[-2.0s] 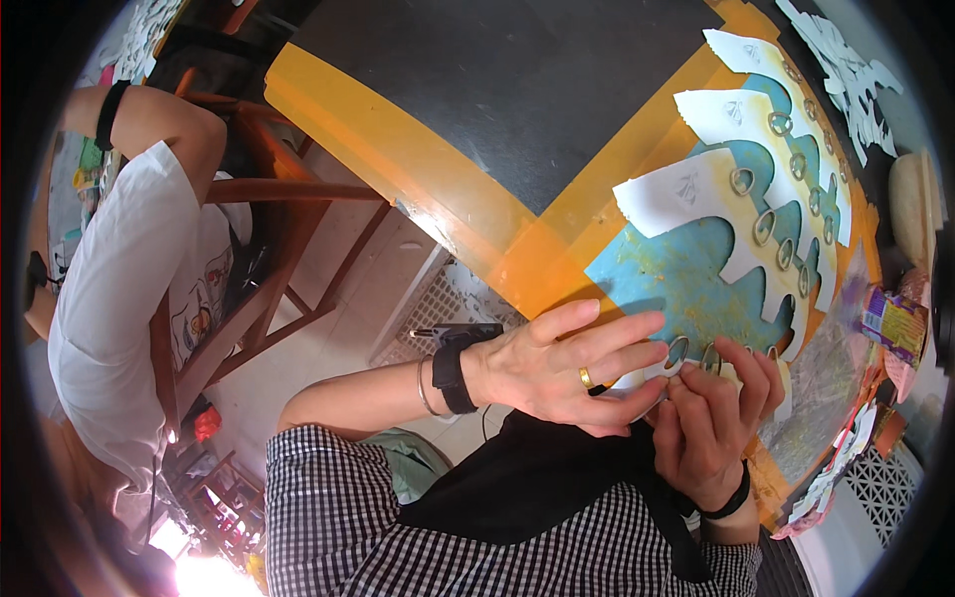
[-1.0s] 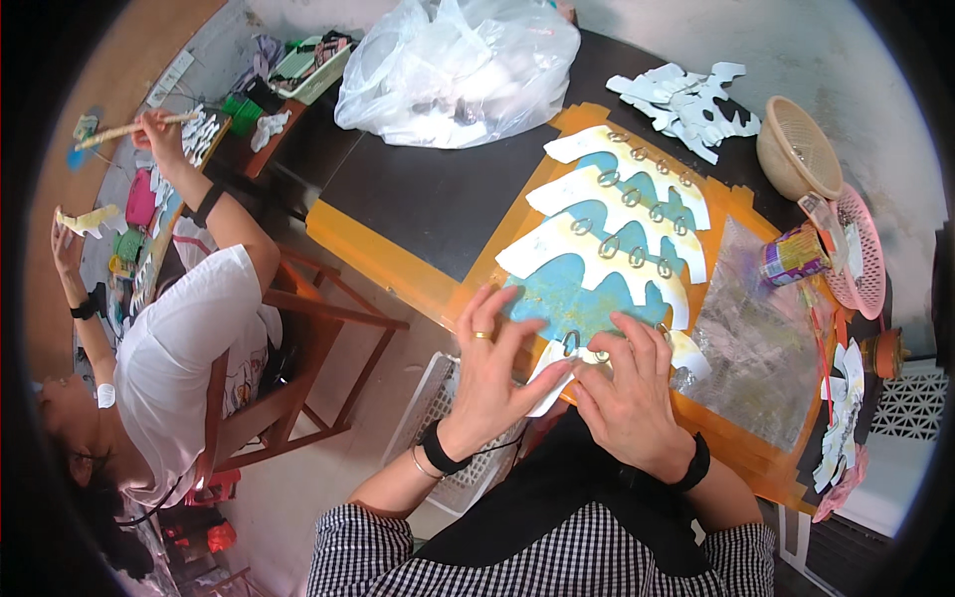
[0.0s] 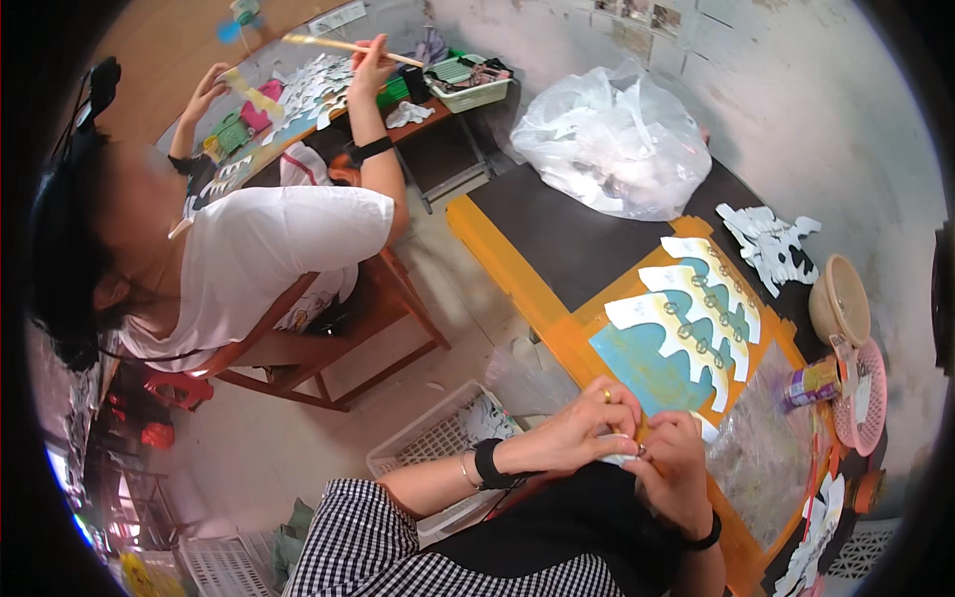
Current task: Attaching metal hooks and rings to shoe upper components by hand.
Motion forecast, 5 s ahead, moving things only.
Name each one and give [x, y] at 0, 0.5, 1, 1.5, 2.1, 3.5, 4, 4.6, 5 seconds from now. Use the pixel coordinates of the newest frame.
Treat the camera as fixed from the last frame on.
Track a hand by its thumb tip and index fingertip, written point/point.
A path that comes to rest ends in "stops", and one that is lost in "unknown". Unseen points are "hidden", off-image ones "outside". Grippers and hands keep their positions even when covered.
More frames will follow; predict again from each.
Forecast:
white shoe upper piece with metal rings: [639, 448] [644, 497] [662, 497] [710, 449] [729, 437] [732, 456] [732, 440] [698, 435] [692, 444]
left hand: [633, 451]/[621, 443] [656, 482]/[651, 478] [677, 480]/[671, 481] [690, 397]/[688, 377] [683, 395]/[672, 388] [683, 388]/[679, 382] [686, 429]/[739, 419] [660, 376]/[686, 385] [697, 438]/[695, 414]
right hand: [626, 467]/[644, 461] [645, 502]/[664, 491] [675, 491]/[681, 490] [734, 443]/[725, 457] [747, 432]/[731, 452] [756, 446]/[749, 477] [752, 438]/[746, 453] [713, 453]/[711, 437] [707, 459]/[707, 449]

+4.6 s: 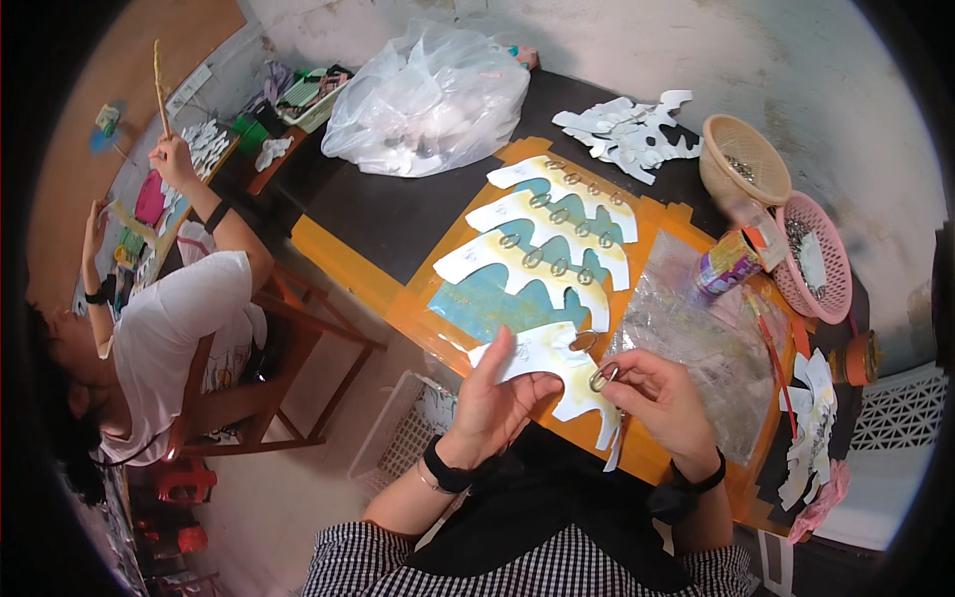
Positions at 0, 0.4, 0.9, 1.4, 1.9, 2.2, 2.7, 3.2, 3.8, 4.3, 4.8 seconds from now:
white shoe upper piece with metal rings: [576, 376] [574, 387] [586, 399] [597, 387] [588, 362] [601, 360] [610, 362] [597, 347] [556, 348] [542, 353] [576, 345]
left hand: [498, 328]/[545, 324] [573, 380]/[570, 352] [598, 407]/[578, 353] [610, 400]/[612, 383] [596, 379]/[598, 371] [605, 381]/[605, 365] [612, 400]/[594, 373] [582, 362]/[577, 339] [535, 335]/[564, 319] [500, 313]/[552, 311] [572, 365]/[555, 361]
right hand: [604, 390]/[599, 372] [598, 400]/[597, 387] [593, 377]/[595, 383] [611, 375]/[622, 393] [620, 352]/[616, 366] [626, 354]/[610, 357] [609, 350]/[620, 366] [684, 312]/[627, 339] [581, 386]/[587, 375] [574, 365]/[571, 357] [598, 351]/[601, 350]

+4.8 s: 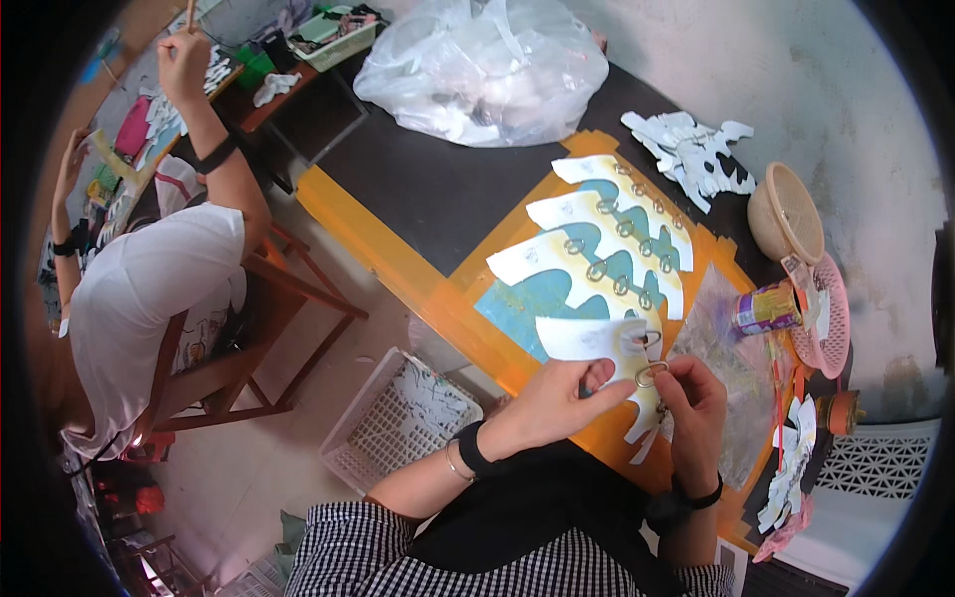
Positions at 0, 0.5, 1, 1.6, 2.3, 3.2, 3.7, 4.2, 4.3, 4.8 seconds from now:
white shoe upper piece with metal rings: [633, 367] [627, 367] [639, 373] [614, 380] [656, 404] [656, 434] [655, 421] [640, 421] [636, 421] [635, 428]
left hand: [628, 387]/[606, 379] [632, 394]/[634, 361] [647, 400]/[630, 341] [627, 401]/[593, 342] outside [642, 506]/[652, 448] [652, 425]/[676, 397] [640, 416]/[651, 400] [638, 417]/[646, 403] [625, 423]/[638, 412]
right hand: [656, 378]/[657, 376] [654, 386]/[658, 384] [662, 393]/[666, 389] [641, 407]/[644, 395] [676, 414]/[680, 410] [653, 412]/[658, 405] [653, 412]/[661, 400] [652, 417]/[659, 410] [653, 415]/[658, 412] [650, 428]/[656, 420]

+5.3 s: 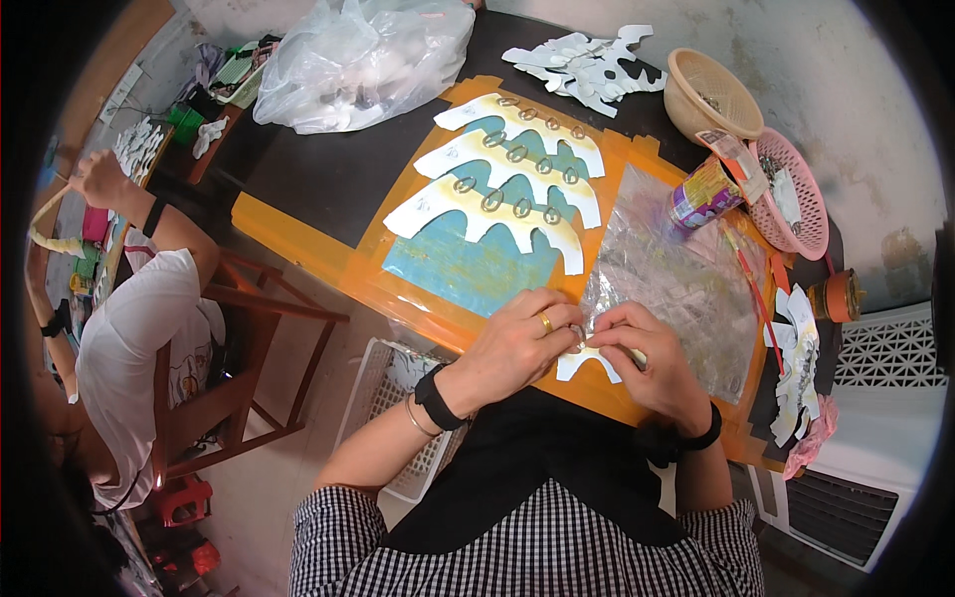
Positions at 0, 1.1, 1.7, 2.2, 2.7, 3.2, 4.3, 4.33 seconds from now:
left hand: [569, 347]/[570, 339] [576, 343]/[569, 330] [573, 349]/[572, 338] [574, 343]/[564, 338] [554, 353]/[557, 339] [564, 361]/[566, 349] [552, 367]/[559, 355] [553, 365]/[559, 354]
right hand: [600, 357]/[600, 345] [597, 347]/[594, 345] [597, 355]/[593, 342] [593, 340]/[591, 333] [598, 360]/[585, 347] [608, 376]/[604, 361] [607, 382]/[598, 368] [606, 380]/[596, 364]

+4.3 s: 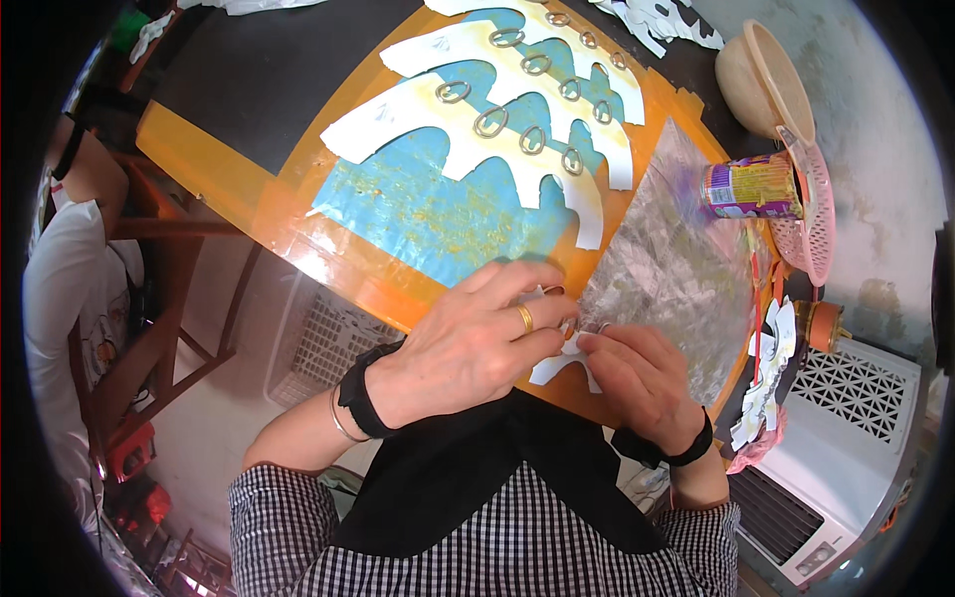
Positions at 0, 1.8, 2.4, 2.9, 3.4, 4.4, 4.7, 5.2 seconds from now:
white shoe upper piece with metal rings: [569, 352] [551, 349] [547, 353] [547, 353] [549, 356] [553, 353] [551, 355] [558, 346]
left hand: [538, 351]/[549, 340] [534, 335]/[535, 332] [534, 330]/[536, 327] [532, 329]/[534, 325] [535, 325]/[534, 322] [533, 325]/[541, 315] [528, 332]/[548, 325] [513, 361]/[548, 342]
right hand: [596, 375]/[592, 360] [565, 342]/[568, 308] [565, 327]/[572, 316] [563, 328]/[564, 314] [564, 321]/[570, 310] [567, 325]/[573, 310] [567, 324]/[573, 308] [578, 333]/[584, 313]

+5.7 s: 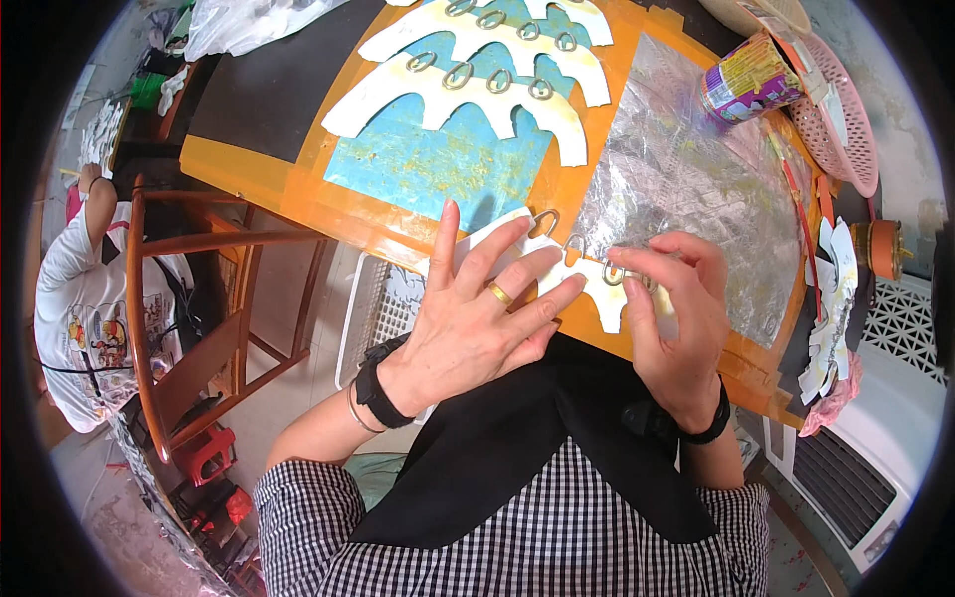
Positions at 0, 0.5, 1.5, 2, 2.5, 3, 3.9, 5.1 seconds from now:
white shoe upper piece with metal rings: [586, 278] [568, 282] [563, 273] [541, 254] [538, 244] [538, 252] [574, 249] [659, 260]
left hand: [541, 328]/[580, 288] [541, 328]/[549, 276] [542, 328]/[541, 265] [498, 304]/[531, 253] [488, 286]/[523, 244] [503, 290]/[528, 243] [560, 311]/[558, 265] [666, 240]/[669, 213]
right hand: [629, 287]/[625, 259] [602, 307]/[588, 266] [576, 319]/[572, 277] [530, 327]/[547, 272] [566, 300]/[557, 266] [570, 303]/[564, 267] [586, 245]/[600, 212] [681, 294]/[700, 234]

